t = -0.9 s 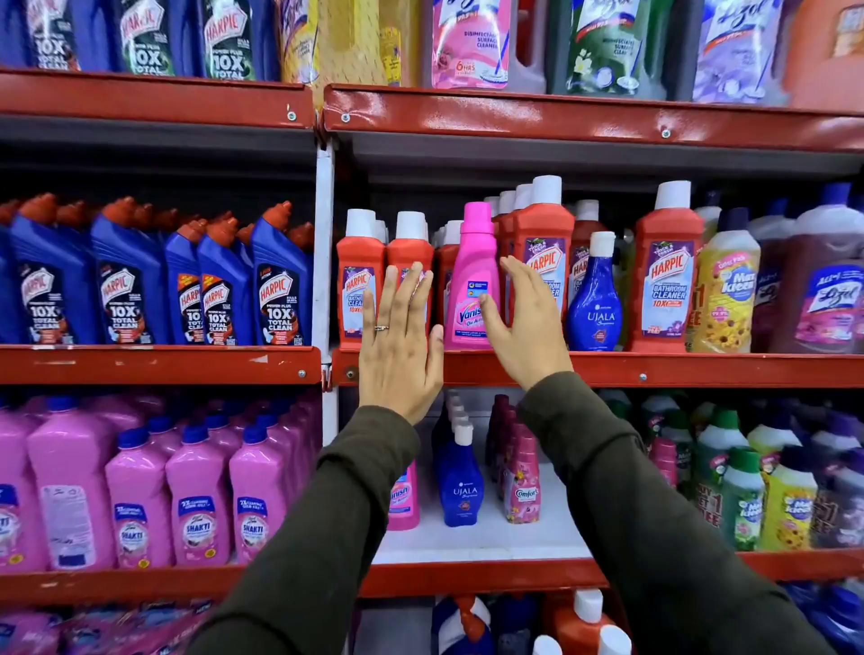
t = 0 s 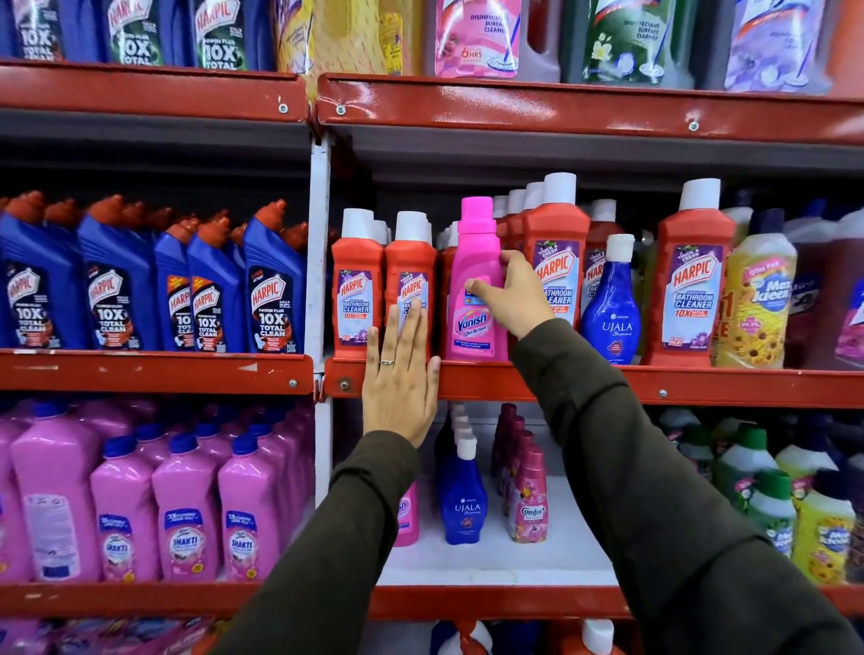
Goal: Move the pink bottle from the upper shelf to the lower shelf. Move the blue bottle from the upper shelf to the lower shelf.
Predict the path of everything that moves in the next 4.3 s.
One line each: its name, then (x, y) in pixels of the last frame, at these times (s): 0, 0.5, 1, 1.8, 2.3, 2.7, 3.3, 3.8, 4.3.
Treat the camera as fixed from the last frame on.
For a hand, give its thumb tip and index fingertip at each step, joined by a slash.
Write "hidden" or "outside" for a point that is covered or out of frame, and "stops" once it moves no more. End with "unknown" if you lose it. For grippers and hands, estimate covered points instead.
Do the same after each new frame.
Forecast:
pink Vanish bottle: (475, 282) (497, 277) (468, 477) (394, 491) stops
blue Ujala bottle with white cap: (613, 305) (613, 305) (613, 305) (613, 305) (613, 305) (613, 305) (609, 305) (621, 285) (573, 410)
left hand: (429, 355)/(415, 311) (424, 372)/(407, 326) (403, 532)/(388, 482) (400, 555)/(376, 506) (420, 540)/(401, 488) (505, 416)/(488, 364) (516, 372)/(504, 322) (517, 371)/(504, 321) (487, 471)/(478, 416)
right hand: (470, 282)/(493, 261) (495, 277)/(513, 248) (464, 486)/(477, 444) (394, 508)/(405, 473) (439, 483)/(448, 458) (565, 390)/(569, 383) (618, 307)/(620, 282) (628, 278)/(637, 253) (581, 405)/(580, 373)

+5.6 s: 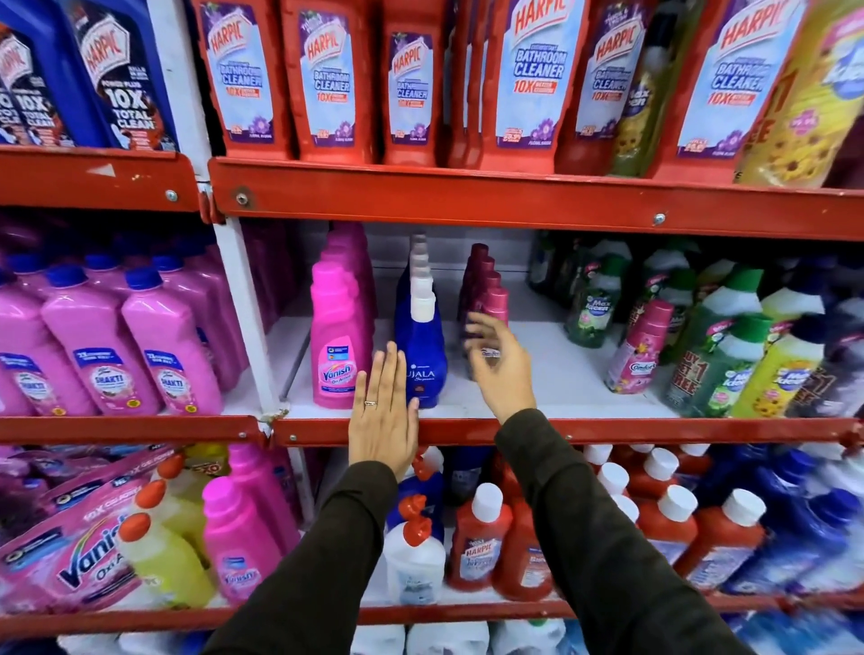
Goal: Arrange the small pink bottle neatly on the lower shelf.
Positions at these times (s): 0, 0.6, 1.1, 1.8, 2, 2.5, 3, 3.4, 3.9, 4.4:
small pink Comfort bottle: (639, 348) (645, 336) (603, 339) (505, 349) (495, 360) stops
left hand: (408, 397)/(391, 351) (407, 397)/(389, 353) (407, 396)/(389, 352) (407, 398)/(389, 354) (406, 397)/(388, 354) (494, 398)/(478, 344) (487, 356)/(484, 355) (462, 363)/(457, 342) (397, 361)/(393, 355) (378, 362)/(366, 334)
right hand: (471, 347)/(471, 319) (641, 327)/(693, 310) (600, 314)/(620, 308) (494, 326)/(522, 315) (483, 341)/(508, 326) (547, 335)/(530, 343) (538, 343)/(495, 353) (564, 357)/(546, 346) (447, 361)/(431, 358) (446, 374)/(434, 361)

